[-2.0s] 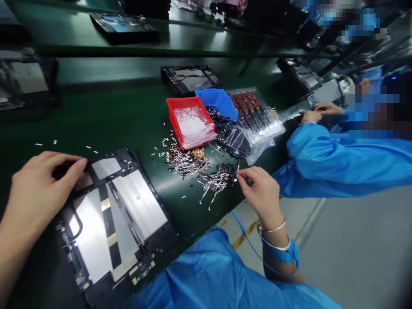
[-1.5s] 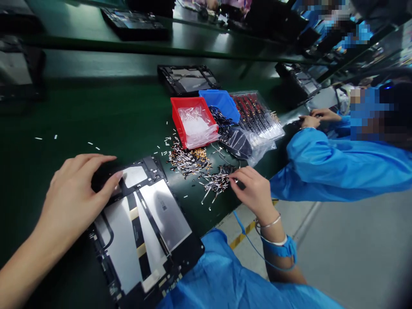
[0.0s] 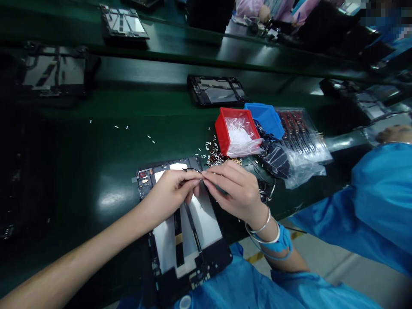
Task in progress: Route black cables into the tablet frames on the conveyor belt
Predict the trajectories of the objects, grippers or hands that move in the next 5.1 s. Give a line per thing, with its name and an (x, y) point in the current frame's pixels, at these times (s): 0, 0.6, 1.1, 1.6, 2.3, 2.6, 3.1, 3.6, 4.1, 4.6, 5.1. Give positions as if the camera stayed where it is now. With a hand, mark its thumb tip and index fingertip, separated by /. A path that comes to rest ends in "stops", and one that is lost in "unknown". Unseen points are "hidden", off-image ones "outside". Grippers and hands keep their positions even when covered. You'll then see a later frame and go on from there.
thin black cable: (200, 173) (194, 171) (198, 174) (197, 185) (146, 221) (150, 222) (150, 220) (153, 217) (154, 215) (153, 212) (153, 216)
left hand: (200, 181)/(201, 195) (197, 171)/(196, 163) (195, 176)/(203, 154) (198, 186)/(202, 156) (125, 261)/(140, 241) (128, 258)/(146, 239) (130, 257)/(145, 238) (127, 256)/(145, 239) (142, 253)/(154, 231) (142, 257)/(158, 233) (137, 236)/(149, 210)
right hand: (207, 179)/(201, 179) (219, 156)/(211, 156) (215, 159)/(210, 163) (205, 178)/(198, 182) (148, 215)/(148, 212) (152, 213)/(153, 214) (153, 212)/(152, 215) (155, 208)/(156, 209) (157, 206)/(157, 209) (157, 205)/(156, 204) (200, 201)/(205, 200)

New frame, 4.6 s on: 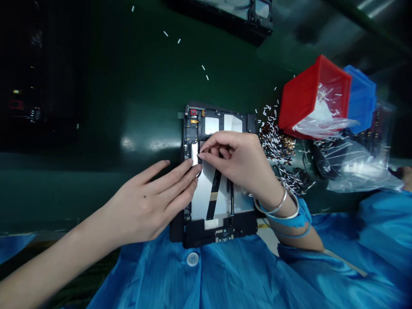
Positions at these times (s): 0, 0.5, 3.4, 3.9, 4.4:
black tablet frame with silver panels: (224, 10) (224, 10) hidden (201, 147) (222, 184)
thin black cable: hidden hidden hidden (328, 184) (308, 152)
left hand: (179, 201)/(198, 183) (181, 179)/(203, 155) unknown
right hand: (201, 154)/(201, 153) (257, 168)/(257, 169) (331, 183)/(323, 186) (331, 185)/(330, 189) (310, 157)/(308, 159)

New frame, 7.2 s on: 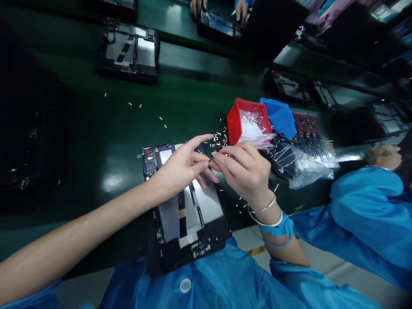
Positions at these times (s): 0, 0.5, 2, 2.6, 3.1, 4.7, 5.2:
black tablet frame with silver panels: (185, 206) (185, 206) (185, 206) (185, 206) (185, 206) hidden (137, 30)
thin black cable: (210, 160) (163, 191) (162, 189) (161, 187) (161, 187) hidden hidden
left hand: (213, 163)/(214, 136) (113, 213)/(122, 193) (154, 228)/(159, 207) (153, 228)/(163, 204) (154, 229)/(164, 206) unknown
right hand: (217, 160)/(210, 161) (159, 193)/(168, 194) (164, 182)/(165, 184) (167, 181)/(165, 184) (165, 182)/(165, 184) (216, 188)/(208, 167) (273, 202)/(266, 199)

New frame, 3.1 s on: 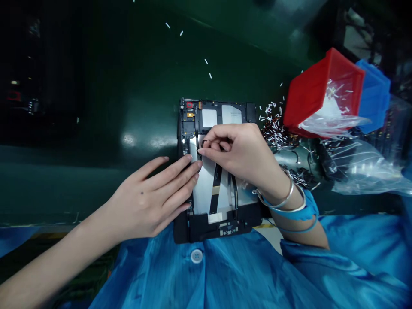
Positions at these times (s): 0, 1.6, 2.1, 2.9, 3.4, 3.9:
thin black cable: hidden hidden (313, 197) (362, 201) (326, 162) (328, 143)
right hand: (203, 150)/(204, 152) (291, 176)/(272, 144) (321, 203)/(310, 197) (373, 202)/(360, 209) (349, 170)/(332, 166) (343, 145)/(330, 147)

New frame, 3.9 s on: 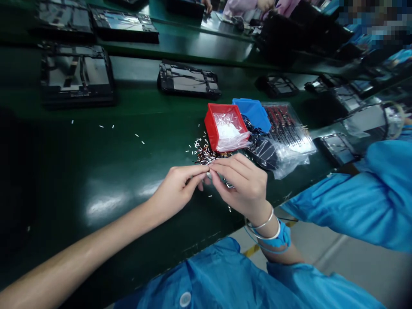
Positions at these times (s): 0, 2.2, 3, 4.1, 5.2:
black tablet frame with silver panels: (189, 81) (162, 86) (177, 190) stops
thin black cable: (210, 169) (239, 132) (155, 199) (143, 187) (144, 184)
left hand: (206, 173)/(215, 179) (148, 88)/(141, 94) (146, 235)/(149, 234) (108, 231)/(133, 208) (122, 227)/(143, 202)
right hand: (213, 169)/(209, 172) (232, 141)/(234, 128) (150, 210)/(153, 189) (140, 187)/(139, 179) (144, 178)/(147, 180)

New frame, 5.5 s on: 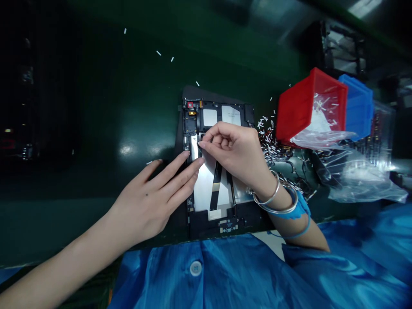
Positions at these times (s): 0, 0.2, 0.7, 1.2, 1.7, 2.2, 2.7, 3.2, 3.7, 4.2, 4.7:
black tablet frame with silver panels: (219, 166) (219, 166) (219, 166) (193, 132) (187, 76) hidden hidden hidden hidden hidden hidden
thin black cable: hidden hidden hidden hidden (315, 170) (328, 175) (291, 191) (295, 166) (315, 168) (299, 160) (273, 143)
left hand: (171, 194)/(199, 177) (171, 192)/(197, 175) (187, 178)/(207, 156) (219, 186)/(265, 176) unknown
right hand: (202, 144)/(204, 148) (203, 144)/(204, 148) (239, 137)/(233, 110) (373, 194)/(369, 188) (319, 179)/(313, 178) (330, 177)/(326, 177) (285, 205)/(280, 208) (315, 163)/(327, 146) (332, 173)/(325, 178) (307, 170)/(309, 168) (362, 134)/(347, 124)

